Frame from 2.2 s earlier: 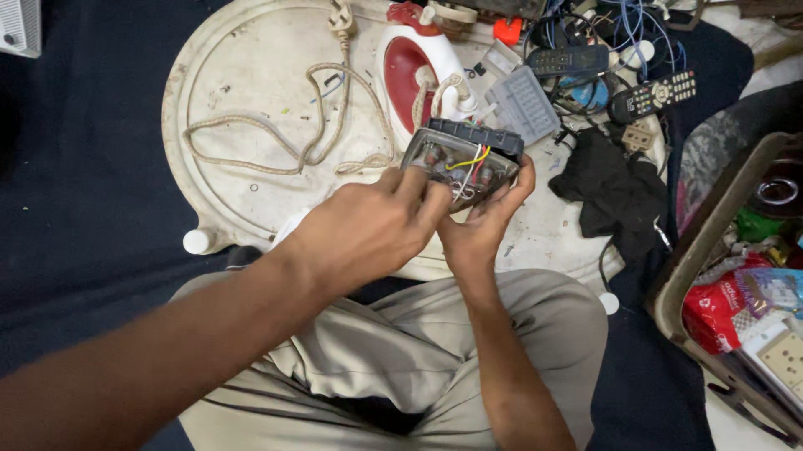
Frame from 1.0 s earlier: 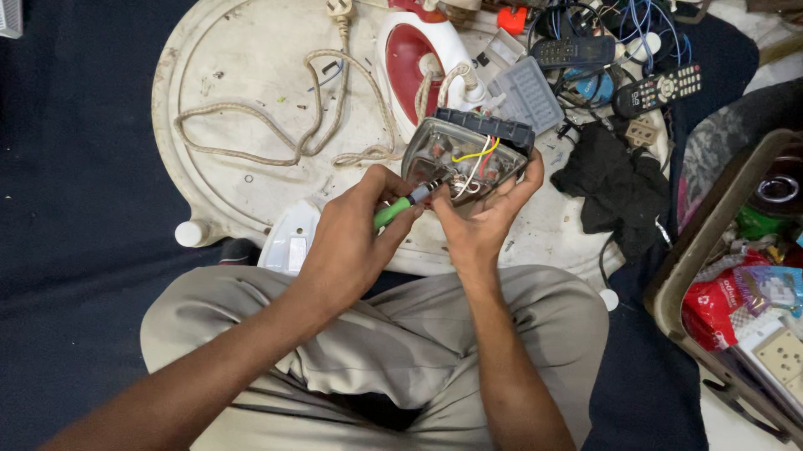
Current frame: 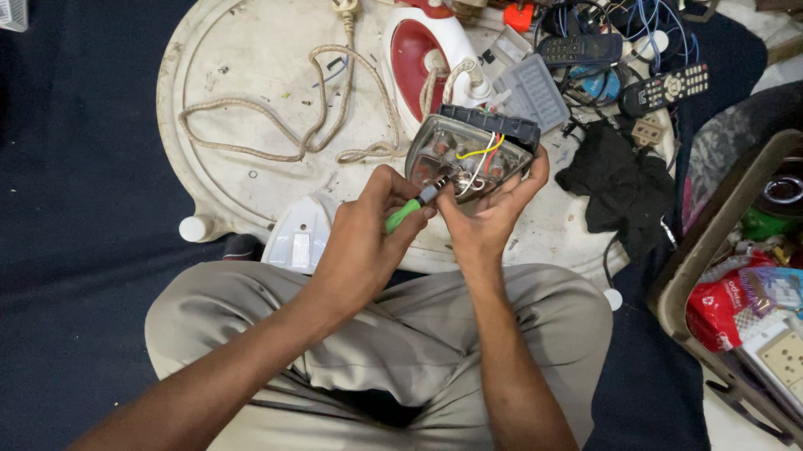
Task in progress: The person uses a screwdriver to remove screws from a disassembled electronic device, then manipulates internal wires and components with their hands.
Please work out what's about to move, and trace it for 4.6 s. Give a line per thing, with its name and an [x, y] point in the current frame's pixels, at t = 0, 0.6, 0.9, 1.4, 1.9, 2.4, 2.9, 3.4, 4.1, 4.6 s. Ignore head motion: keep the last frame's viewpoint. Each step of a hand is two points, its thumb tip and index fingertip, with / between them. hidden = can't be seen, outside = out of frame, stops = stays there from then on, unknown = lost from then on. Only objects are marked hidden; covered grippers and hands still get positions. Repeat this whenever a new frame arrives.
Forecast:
green-handled screwdriver: [415, 204] hidden hidden hidden hidden hidden hidden hidden hidden [442, 188]
left hand: [426, 213]/[407, 196] [429, 231]/[421, 216] [454, 216]/[444, 201] [452, 183]/[429, 177] [440, 208]/[422, 198] [449, 210]/[446, 198] [440, 169]/[420, 170] [444, 195]/[439, 184] [462, 184]/[448, 178] [461, 190]/[423, 183]
right hand: [443, 187]/[536, 142] [452, 178]/[537, 143] [460, 170]/[536, 140] [445, 172]/[540, 137] [446, 174]/[533, 138] [453, 169]/[532, 135] [433, 179]/[533, 136] [445, 168]/[536, 131] [435, 178]/[528, 141] [454, 172]/[550, 136]

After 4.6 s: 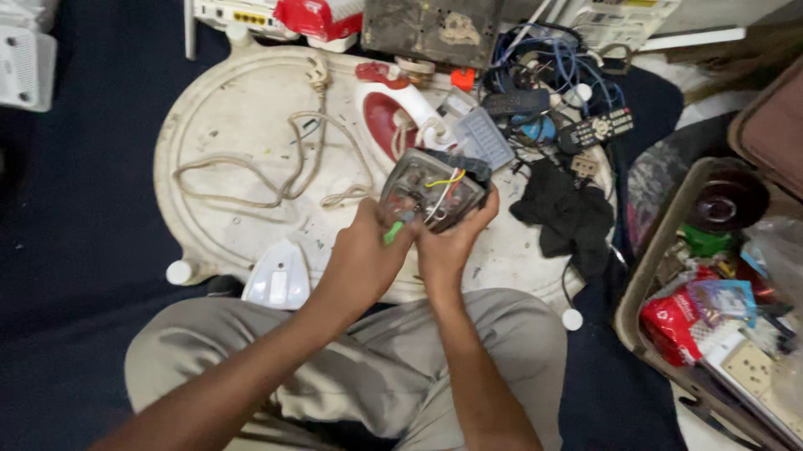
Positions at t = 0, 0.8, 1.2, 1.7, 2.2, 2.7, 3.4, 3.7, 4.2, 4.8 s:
left hand: [414, 225]/[384, 223] [402, 231]/[391, 214] [405, 236]/[394, 221] [409, 253]/[399, 221] [410, 247]/[398, 221] [410, 252]/[403, 226] [403, 217]/[393, 224] [417, 221]/[399, 225] [403, 240]/[388, 215] [407, 216]/[392, 223]

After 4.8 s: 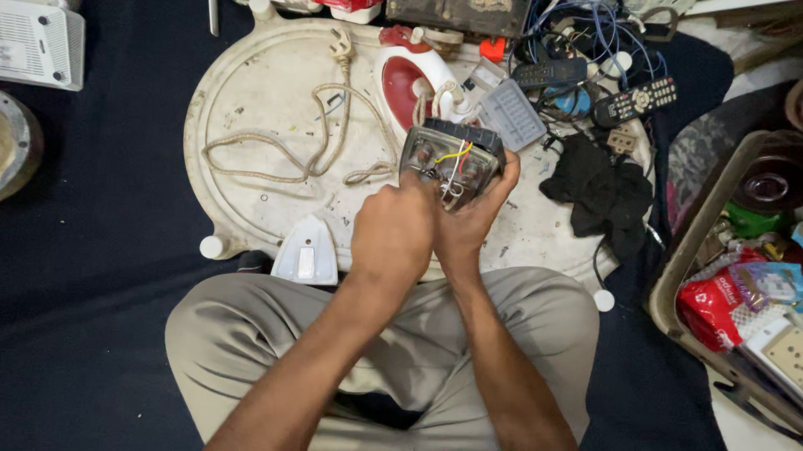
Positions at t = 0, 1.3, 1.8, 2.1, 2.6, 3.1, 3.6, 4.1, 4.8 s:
left hand: [430, 191]/[413, 198] [414, 197]/[404, 165] [430, 183]/[418, 166] [431, 166]/[430, 189] [421, 196]/[415, 173] [438, 186]/[431, 166] [431, 181]/[432, 193] [436, 178]/[421, 197] [431, 218]/[424, 208]

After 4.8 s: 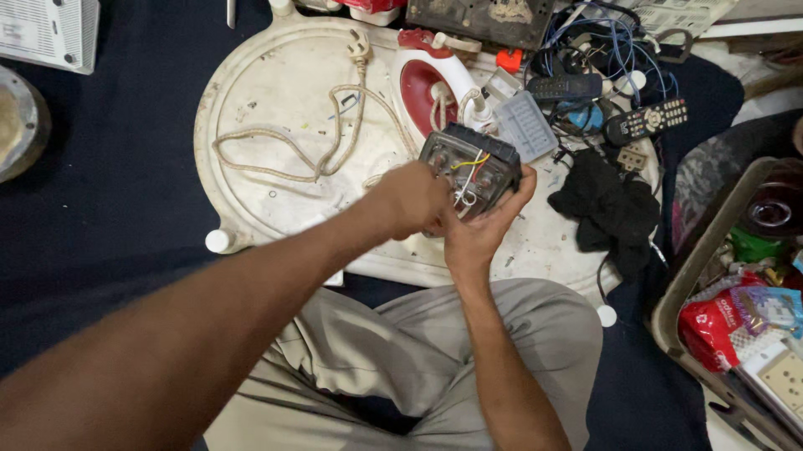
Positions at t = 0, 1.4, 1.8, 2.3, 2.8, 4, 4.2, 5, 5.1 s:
green-handled screwdriver: hidden [432, 188] hidden hidden hidden [417, 208] [414, 210] [406, 208] [401, 206]
left hand: [442, 220]/[435, 210] [444, 191]/[415, 185] [430, 200]/[427, 180] [451, 192]/[449, 179] [443, 171]/[448, 188] [430, 211]/[427, 186] [427, 212]/[424, 185] [414, 212]/[413, 181] [413, 208]/[410, 178]
right hand: [438, 193]/[522, 162] [443, 190]/[524, 166] [439, 186]/[523, 163] [452, 182]/[517, 165] [440, 199]/[519, 162] [447, 197]/[472, 179] [444, 196]/[472, 184] [452, 190]/[453, 181] [455, 185]/[457, 178]

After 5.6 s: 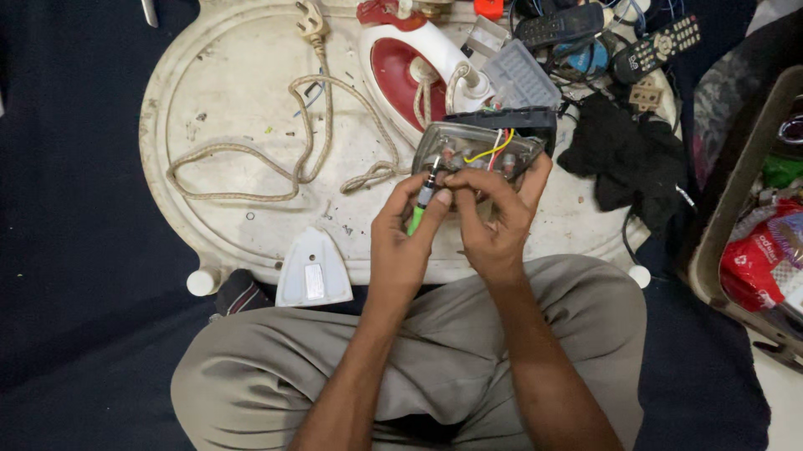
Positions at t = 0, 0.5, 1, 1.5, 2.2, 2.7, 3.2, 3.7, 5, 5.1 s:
grey iron base with exposed wires: [481, 155] [472, 158] [481, 156] [477, 153] [464, 152] [465, 148] [465, 141] [461, 139] [465, 147] [462, 147]
green-handled screwdriver: [423, 200] [413, 194] [415, 211] [428, 221] [417, 209] [419, 206] [421, 196] [422, 189] [446, 206] [443, 203]
left hand: [444, 197]/[439, 174] [432, 190]/[428, 173] [432, 205]/[422, 188] [440, 222]/[426, 198] [441, 211]/[427, 190] [441, 202]/[427, 190] [443, 198]/[427, 177] [450, 194]/[432, 168] [442, 228]/[438, 193] [438, 227]/[437, 189]
right hand: [460, 185]/[456, 182] [453, 190]/[524, 150] [481, 200]/[540, 141] [477, 196]/[532, 141] [468, 191]/[508, 151] [463, 188]/[510, 144] [472, 182]/[518, 140] [479, 185]/[514, 139] [475, 175]/[523, 144] [474, 178]/[518, 147]

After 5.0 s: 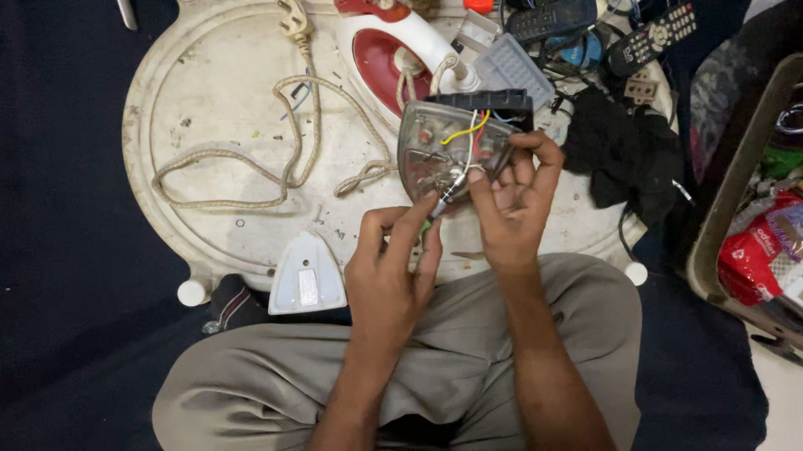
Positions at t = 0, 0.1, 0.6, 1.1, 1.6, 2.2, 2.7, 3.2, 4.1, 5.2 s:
grey iron base with exposed wires: [457, 147] [454, 147] [453, 151] [452, 149] [453, 149] [454, 150] [457, 153] [456, 153] [476, 163] [463, 171]
green-handled screwdriver: [438, 209] [435, 206] [420, 214] [413, 218] [412, 220] [411, 227] [410, 228] [418, 225] hidden hidden
left hand: [434, 232]/[428, 197] [431, 231]/[427, 193] [422, 228]/[422, 194] [421, 225]/[423, 192] [420, 229]/[424, 194] [423, 227]/[425, 194] [424, 231]/[425, 197] [418, 236]/[431, 195] [449, 248]/[441, 208] [422, 238]/[415, 207]
right hand: [468, 175]/[517, 142] [467, 178]/[512, 146] [452, 183]/[506, 140] [449, 183]/[505, 142] [450, 183]/[510, 148] [448, 184]/[531, 114] [451, 186]/[530, 115] [447, 184]/[527, 117] [439, 195]/[533, 139] [426, 196]/[517, 144]

